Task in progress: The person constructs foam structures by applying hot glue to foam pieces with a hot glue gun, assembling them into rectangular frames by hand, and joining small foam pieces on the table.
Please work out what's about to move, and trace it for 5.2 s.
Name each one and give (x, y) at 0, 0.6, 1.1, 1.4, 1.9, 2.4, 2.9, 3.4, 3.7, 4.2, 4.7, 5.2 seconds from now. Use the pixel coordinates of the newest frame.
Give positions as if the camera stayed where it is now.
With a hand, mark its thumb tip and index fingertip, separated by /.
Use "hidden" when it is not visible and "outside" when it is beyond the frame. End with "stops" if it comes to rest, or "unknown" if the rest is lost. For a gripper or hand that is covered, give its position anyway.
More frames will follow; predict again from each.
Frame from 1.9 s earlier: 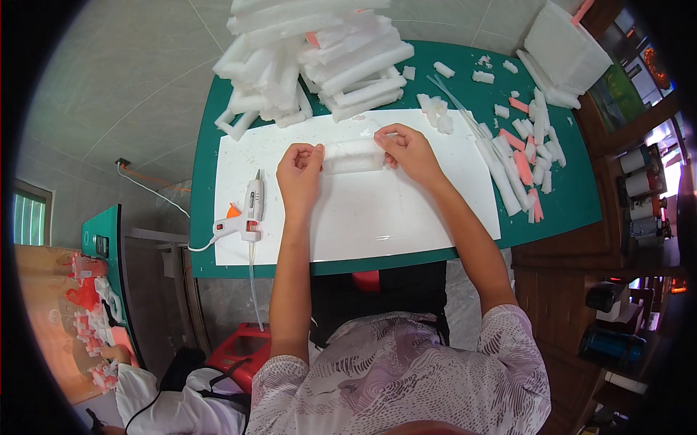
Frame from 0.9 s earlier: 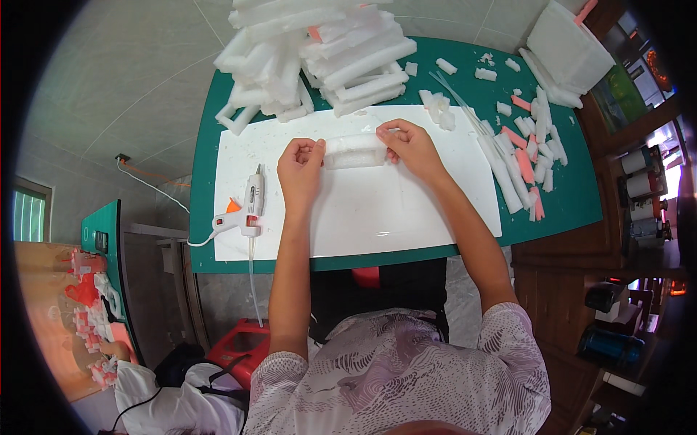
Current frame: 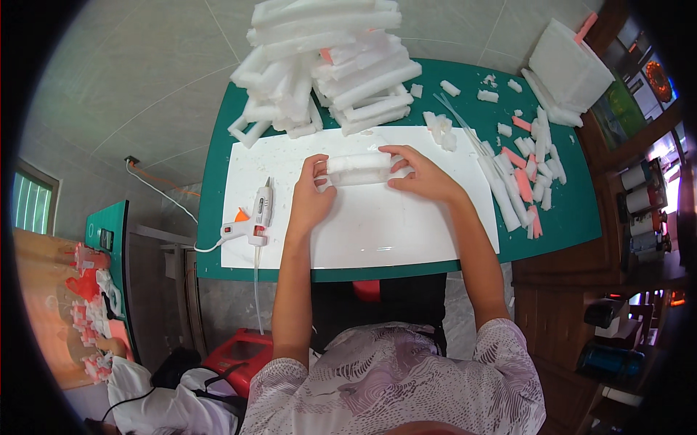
white rectangular foam frame: (358, 169) (363, 161) (355, 157) (307, 94) outside outside stops
left hand: (326, 184)/(323, 156) (343, 185)/(328, 148) (336, 179)/(316, 146) (289, 126)/(261, 102) outside (304, 37)/(294, 41) (389, 131)/(389, 125) (392, 139)/(397, 128) (392, 142)/(395, 135) (394, 147)/(397, 141) (397, 151)/(399, 138) (396, 152)/(398, 135)
right hand: (391, 176)/(383, 152) (395, 158)/(389, 149) (398, 148)/(387, 143) (400, 146)/(392, 144) (383, 155)/(377, 151) (374, 154)/(372, 151) (379, 150)/(372, 143) (392, 134)/(374, 131) (403, 129)/(380, 141) (392, 138)/(378, 149) (388, 145)/(379, 152) (389, 146)/(383, 154)

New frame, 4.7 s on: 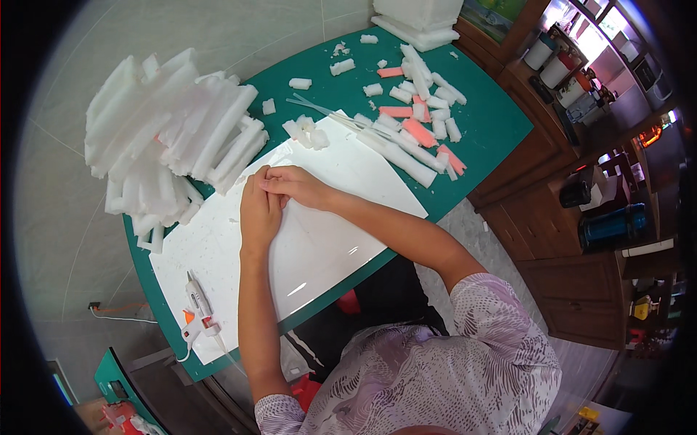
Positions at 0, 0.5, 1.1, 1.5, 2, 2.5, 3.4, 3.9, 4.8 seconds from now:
clump of small white foam scraps: (310, 135) (310, 135) (307, 134) (304, 133) (287, 169) stops
left hand: (273, 180)/(271, 165) (275, 181)/(268, 163) (286, 183)/(274, 162) (286, 182)/(275, 162) (284, 173)/(274, 159) (278, 174)/(272, 165) (272, 174)/(265, 163) (285, 174)/(267, 161) (259, 173)/(260, 159)
right hand: (262, 180)/(260, 189) (263, 181)/(264, 189) (286, 147)/(291, 135) (299, 141)/(297, 127) (287, 155)/(282, 155) (286, 152)/(277, 157) (288, 149)/(277, 149) (284, 153)/(275, 148) (283, 159)/(281, 154)

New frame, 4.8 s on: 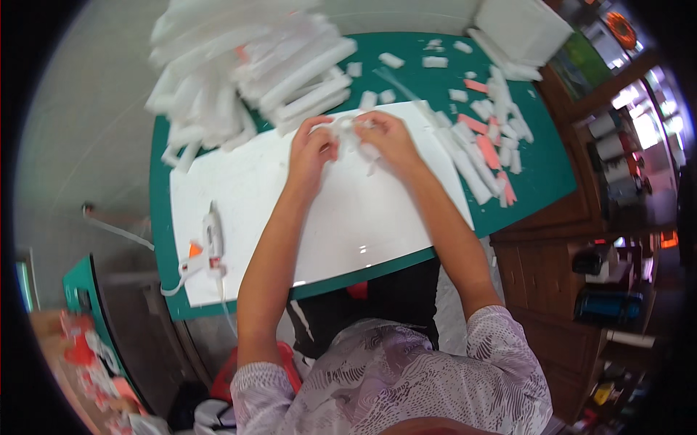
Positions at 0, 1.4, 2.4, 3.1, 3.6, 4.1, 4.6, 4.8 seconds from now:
clump of small white foam scraps: (354, 140) (339, 150) (351, 151) (343, 157) stops
left hand: (325, 134)/(329, 121) (327, 137)/(327, 139) (342, 141)/(340, 135) (339, 143)/(338, 134) (343, 143)/(342, 134) (327, 130)/(337, 133) (329, 135)/(337, 130) (330, 136)/(336, 130)
right hand: (352, 129)/(350, 124) (334, 142)/(332, 129) (347, 134)/(343, 130) (349, 134)/(341, 130) (350, 137)/(345, 133) (349, 135)/(343, 131) (345, 142)/(342, 130) (343, 145)/(341, 133)

